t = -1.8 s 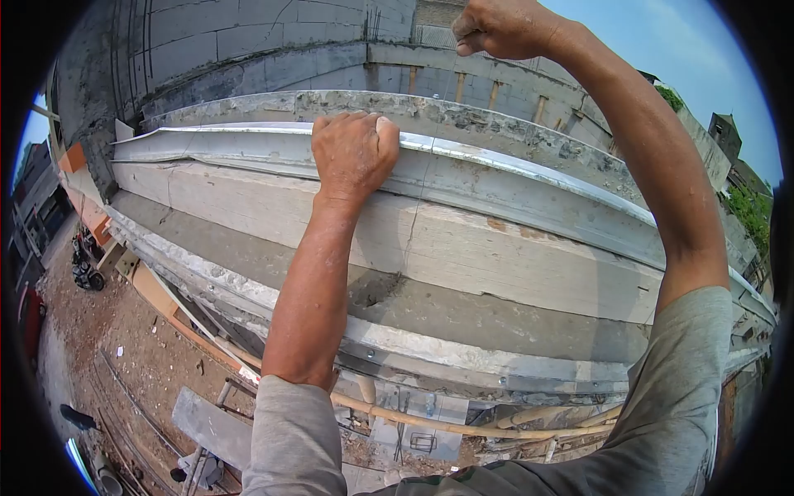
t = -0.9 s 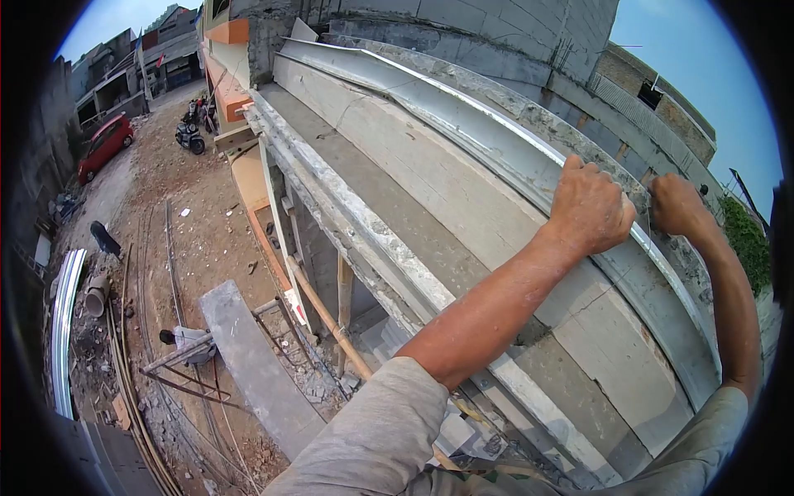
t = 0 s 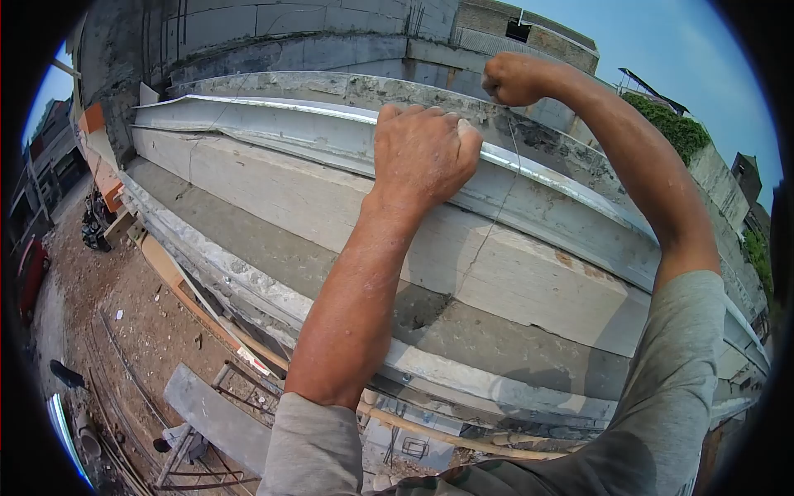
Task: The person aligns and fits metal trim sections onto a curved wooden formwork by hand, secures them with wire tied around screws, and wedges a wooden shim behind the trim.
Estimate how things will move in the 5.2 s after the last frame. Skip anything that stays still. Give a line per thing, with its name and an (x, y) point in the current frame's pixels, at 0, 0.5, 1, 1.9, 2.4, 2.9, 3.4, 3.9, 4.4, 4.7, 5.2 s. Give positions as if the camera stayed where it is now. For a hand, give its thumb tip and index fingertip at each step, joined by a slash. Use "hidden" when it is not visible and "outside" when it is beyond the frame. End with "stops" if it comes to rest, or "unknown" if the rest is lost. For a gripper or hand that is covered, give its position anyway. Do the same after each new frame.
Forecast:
thin tie wire: (509, 188) (511, 186) (507, 214) (494, 175) (485, 177) (484, 181) (494, 189) (488, 177) (493, 179) (501, 172) (462, 166)
left hand: (461, 133)/(448, 141) (460, 130)/(445, 144) (463, 133)/(451, 143) (471, 129)/(461, 130) (489, 88)/(470, 90) (489, 110)/(490, 105) (485, 116)/(489, 99) (499, 105)/(485, 111) (499, 106)/(483, 111) stops
right hand: (503, 95)/(507, 96) (522, 108)/(531, 112) (517, 111)/(531, 107) (514, 119)/(530, 117) (565, 130)/(568, 119) (559, 140)/(556, 134) (536, 118)/(545, 125) (500, 84)/(505, 83) (517, 84)/(526, 85) (531, 101)/(550, 107) (506, 32)/(506, 33)

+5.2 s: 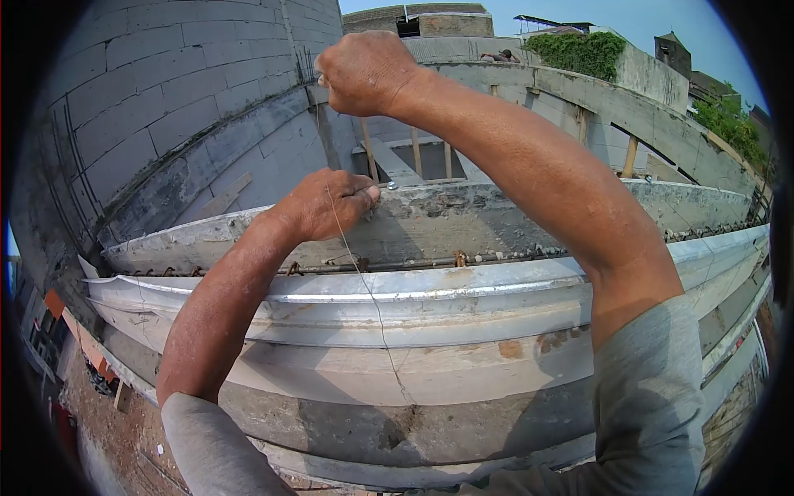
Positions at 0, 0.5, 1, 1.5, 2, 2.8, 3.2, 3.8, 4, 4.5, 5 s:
thin tie wire: (366, 283) (381, 279) (382, 275) (379, 302) (392, 278) (383, 290) (390, 281) (384, 302) stops
left hand: (373, 188)/(362, 204) (371, 197)/(357, 213) (369, 195)/(357, 214) (377, 199)/(363, 214) (379, 208)/(359, 205) (354, 223)/(354, 209) (348, 224)/(333, 217) (363, 223)/(343, 211) (375, 213)/(344, 211) (381, 199)/(354, 192) (430, 178)/(408, 184)
right hand: (349, 88)/(351, 87) (401, 117)/(399, 110) (490, 152)/(505, 150) (366, 257)/(399, 266) (347, 167)/(358, 173) (377, 219)/(396, 216) (368, 177)/(384, 175) (583, 169)/(566, 157) (701, 173)/(699, 160) (659, 323)/(664, 320) (654, 326)/(658, 325)

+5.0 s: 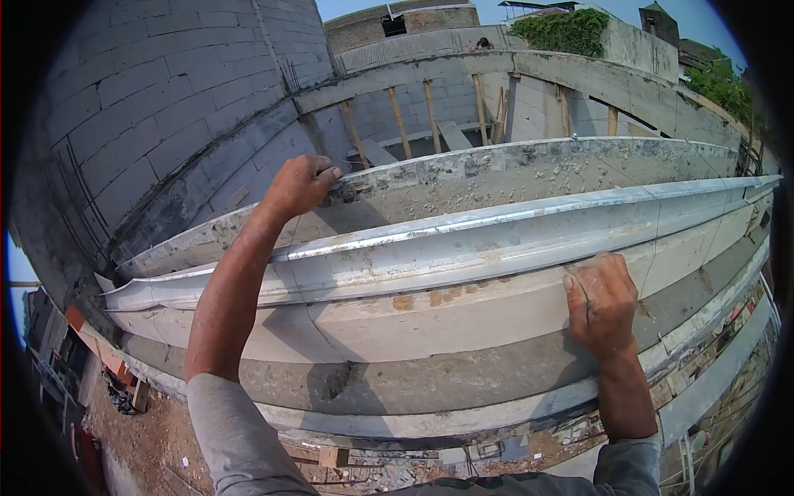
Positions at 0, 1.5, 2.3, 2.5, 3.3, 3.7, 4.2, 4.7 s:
thin tie wire: (656, 217) (656, 217) (614, 224) (616, 227) (640, 223) (634, 224) (629, 225) (621, 233)
left hand: (341, 171)/(330, 178) (533, 145)/(507, 135) (551, 151)/(523, 149) (548, 152)/(524, 151) (556, 149)/(520, 159) (560, 153)/(528, 160) (566, 143)/(531, 164) (567, 142)/(534, 167)
right hand: (575, 282)/(580, 281) (580, 324)/(591, 323) (579, 128)/(574, 126) (573, 127)/(568, 128) (568, 129)/(569, 130) (566, 119)/(563, 117) (584, 71)/(582, 76) (538, 118)/(534, 113)

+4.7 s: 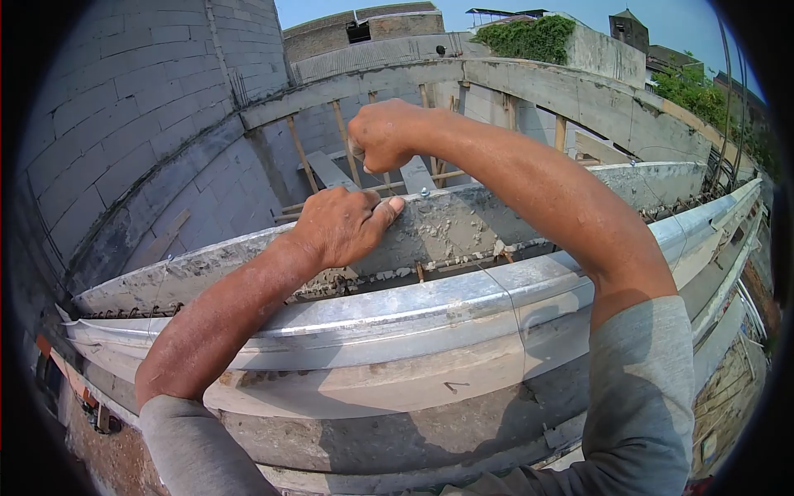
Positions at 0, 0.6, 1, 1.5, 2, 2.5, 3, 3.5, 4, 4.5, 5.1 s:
long silver metal trim: (422, 316) (422, 316) (422, 316) (422, 316) (422, 316) (422, 316) (422, 316) (442, 308) (438, 307) (434, 305) (430, 288)
thin tie wire: (509, 295) (510, 297) (510, 291) (510, 293) (512, 290) (510, 293) (509, 295) (511, 325) stops
left hand: (400, 201)/(366, 232) (399, 200)/(366, 230) (400, 206)/(360, 233) (396, 220)/(360, 228) (370, 241)/(352, 225) (365, 239)/(355, 220) (361, 239)/(355, 218) (409, 245)/(372, 202) (318, 345)/(269, 331) (294, 338)/(268, 328) (306, 341)/(277, 331)
right hand: (379, 165)/(378, 159) (509, 220)/(508, 226) (379, 180)/(385, 181) (478, 211)/(492, 211) (413, 178)/(417, 177) (442, 207)/(443, 213) (463, 182)/(476, 181) (540, 323)/(545, 282) (534, 302)/(539, 279) (542, 302)/(550, 284) (537, 298)/(543, 275)

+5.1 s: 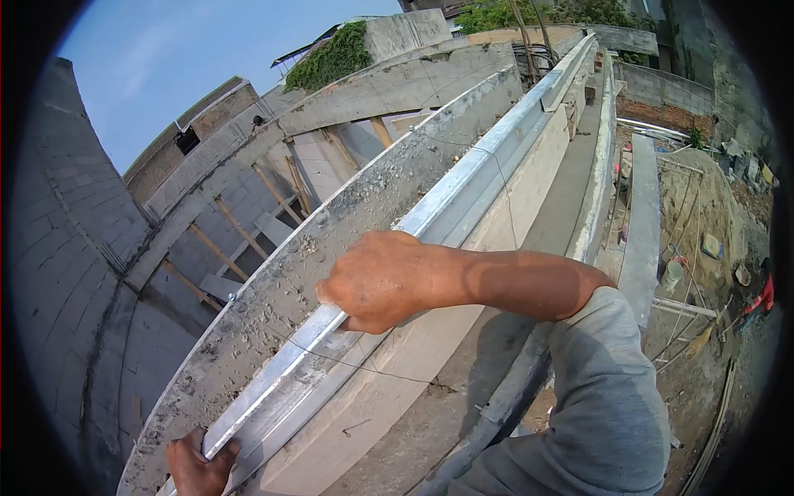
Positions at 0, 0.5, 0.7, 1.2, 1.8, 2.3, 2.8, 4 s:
long silver metal trim: (298, 360) (293, 350) (257, 392) (196, 438) (133, 452) (164, 475) outside outside
left hand: (232, 450)/(211, 454) (231, 444)/(218, 447) (230, 438)/(214, 444) outside unknown
right hand: (355, 324)/(353, 300) (350, 320)/(355, 299) (338, 322)/(338, 303) (293, 323)/(270, 282) (153, 485)/(118, 459) outside outside unknown

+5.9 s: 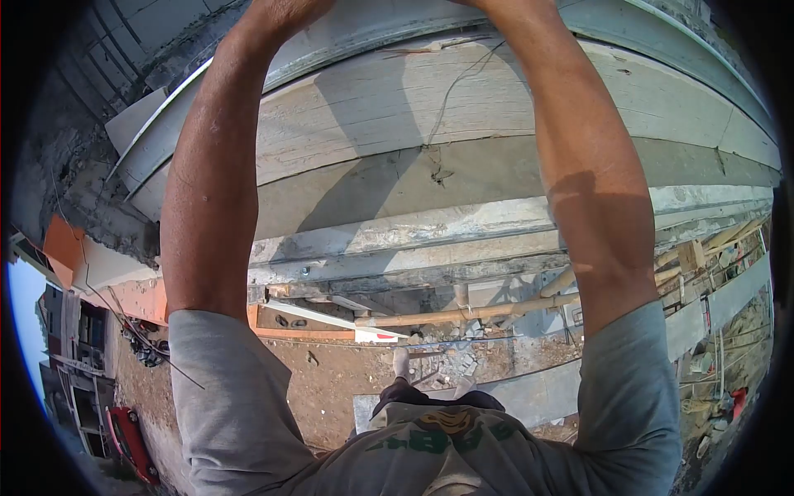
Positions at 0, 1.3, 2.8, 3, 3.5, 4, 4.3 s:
long silver metal trim: (416, 19) outside outside outside outside outside outside
thin tie wire: (465, 74) outside (461, 28) (460, 27) (479, 21) (467, 1) (485, 12)
left hand: outside outside/(319, 12) outside/(316, 13) outside/(319, 11) outside/(317, 8) outside/(324, 17) outside/(332, 9)

